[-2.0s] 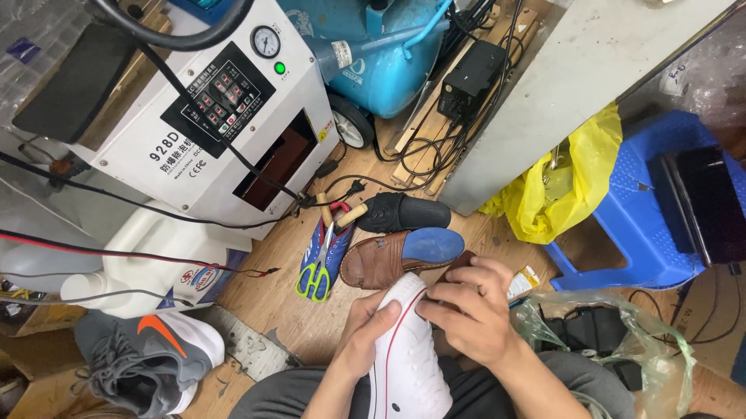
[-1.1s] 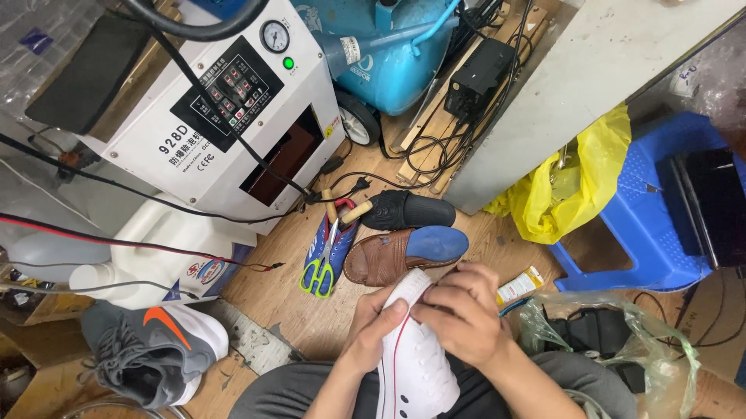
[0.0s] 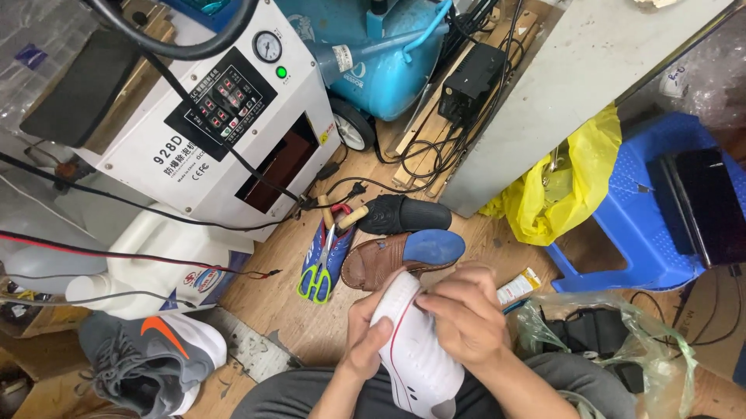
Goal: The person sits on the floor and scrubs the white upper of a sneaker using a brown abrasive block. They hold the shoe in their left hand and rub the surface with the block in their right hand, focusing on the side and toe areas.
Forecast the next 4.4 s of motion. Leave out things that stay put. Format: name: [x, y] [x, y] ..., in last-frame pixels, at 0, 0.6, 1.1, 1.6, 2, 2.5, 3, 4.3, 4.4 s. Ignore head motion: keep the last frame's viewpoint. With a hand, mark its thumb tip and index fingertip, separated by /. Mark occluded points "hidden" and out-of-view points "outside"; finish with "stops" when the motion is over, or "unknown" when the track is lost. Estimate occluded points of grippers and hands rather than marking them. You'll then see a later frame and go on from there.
left hand: [388, 322]/[405, 273] [344, 292]/[396, 269] [358, 300]/[427, 290] [351, 302]/[418, 294] [350, 292]/[415, 274] [385, 301]/[408, 267] stops
right hand: [434, 309]/[420, 300] [439, 284]/[433, 277] [454, 264]/[448, 260] [449, 267]/[445, 263] [447, 264]/[437, 264] [430, 308]/[416, 300] [422, 311]/[418, 303] [422, 320]/[414, 311] [418, 317]/[413, 314]

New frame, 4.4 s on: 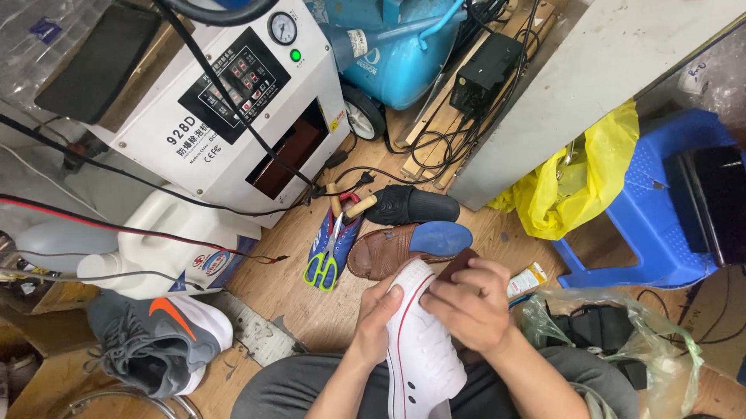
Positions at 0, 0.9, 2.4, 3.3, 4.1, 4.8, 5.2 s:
right hand: [431, 306]/[425, 302] [435, 307]/[424, 303] [434, 309]/[424, 305] [441, 291]/[435, 284] [432, 305]/[423, 301] [444, 287]/[433, 284] [428, 311]/[422, 309]

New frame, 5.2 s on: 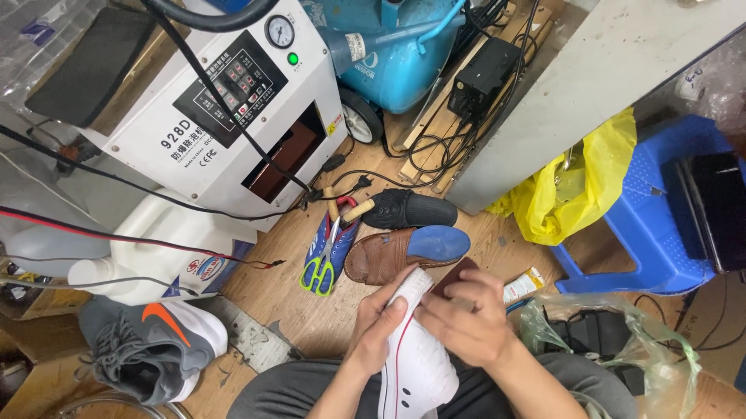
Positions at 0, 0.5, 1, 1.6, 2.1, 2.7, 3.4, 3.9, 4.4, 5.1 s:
white canvas sneaker with red stripe: [414, 355] [411, 353] [403, 363] [389, 351] [389, 353] [387, 353] [385, 356] [387, 357] [376, 360] [383, 359]
brown abrasive block: [453, 277] [463, 264] [451, 260] [438, 273] [443, 265] [438, 267] [434, 274] [424, 278] [403, 309] [415, 286]
left hand: [402, 301]/[416, 264] [399, 296]/[414, 263] [399, 303]/[410, 262] [412, 277]/[416, 252] [415, 283]/[417, 257] [406, 280]/[419, 256] [405, 282]/[418, 260] [406, 277]/[420, 270] [402, 272]/[406, 257] [407, 276]/[422, 270]
right hand: [426, 320]/[420, 318] [442, 299]/[427, 295] [445, 290]/[428, 286] [418, 325]/[407, 316] [423, 306]/[416, 305] [426, 298]/[411, 301] [412, 323]/[409, 318] [417, 311]/[406, 307] [390, 354]/[383, 356] [400, 318]/[393, 321]

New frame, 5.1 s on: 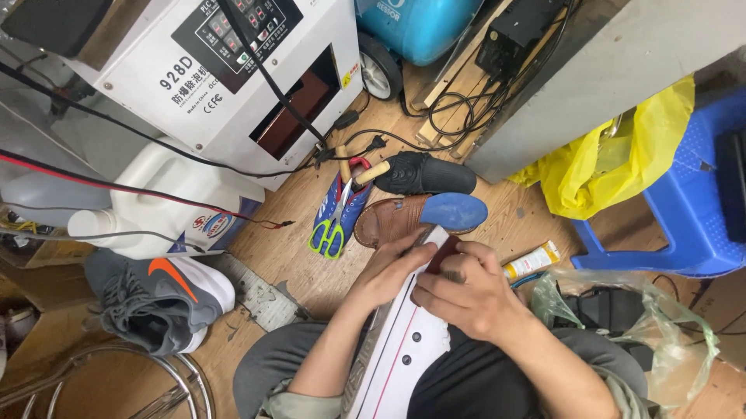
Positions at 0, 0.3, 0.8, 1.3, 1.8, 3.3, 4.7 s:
brown abrasive block: [443, 256] [444, 254] [423, 290] [435, 277] [452, 253] [438, 275] [497, 217]
left hand: [430, 245]/[445, 239] [432, 243]/[447, 235] [428, 240]/[442, 233] [430, 242]/[438, 229] [441, 241]/[439, 225] [429, 244]/[439, 232] [424, 266]/[445, 225]
right hand: [425, 290]/[416, 292] [428, 287]/[416, 292] [407, 340]/[401, 338] [418, 324]/[410, 321] [432, 296]/[429, 290] [432, 322]/[413, 313] [510, 219]/[482, 221]

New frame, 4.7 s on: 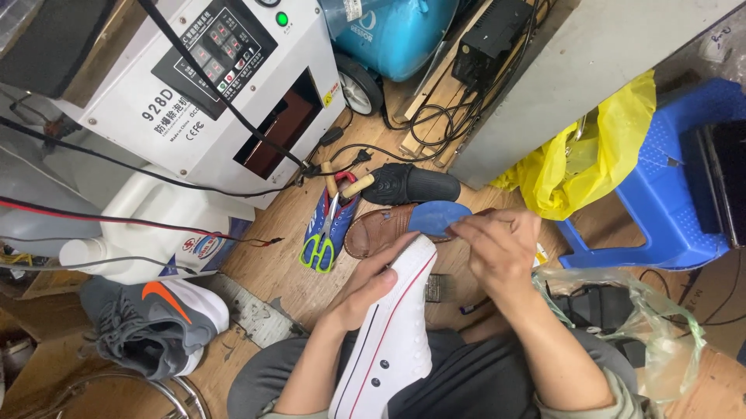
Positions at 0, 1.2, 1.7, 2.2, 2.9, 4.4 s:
white canvas sneaker with red stripe: [389, 332] [414, 322] [412, 323] [414, 325] [417, 327] [403, 310]
brown abrasive block: [464, 222] [472, 262] [488, 258] [490, 247] [482, 257] [458, 240]
left hand: [396, 274]/[419, 233] [410, 313]/[429, 244] [421, 321]/[437, 248] [422, 324]/[442, 253] [425, 326]/[442, 254] [421, 323]/[402, 251]
right hand: [475, 224]/[451, 227] [449, 302]/[438, 295] [455, 303]/[446, 291] [460, 290]/[453, 281] [464, 309]/[448, 294] [439, 270]/[424, 260]

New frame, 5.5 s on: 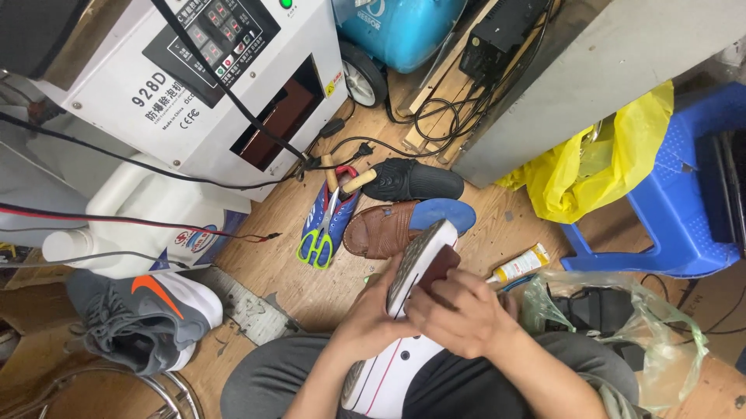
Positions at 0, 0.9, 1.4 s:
white canvas sneaker with red stripe: [399, 324] [423, 273] [428, 251]
brown abrasive block: [438, 269] [489, 271] hidden
left hand: [425, 328]/[404, 250] [420, 294]/[405, 236] [418, 316]/[390, 233]
right hand: [421, 316]/[410, 306] [484, 262]/[484, 258] [444, 261]/[438, 244]

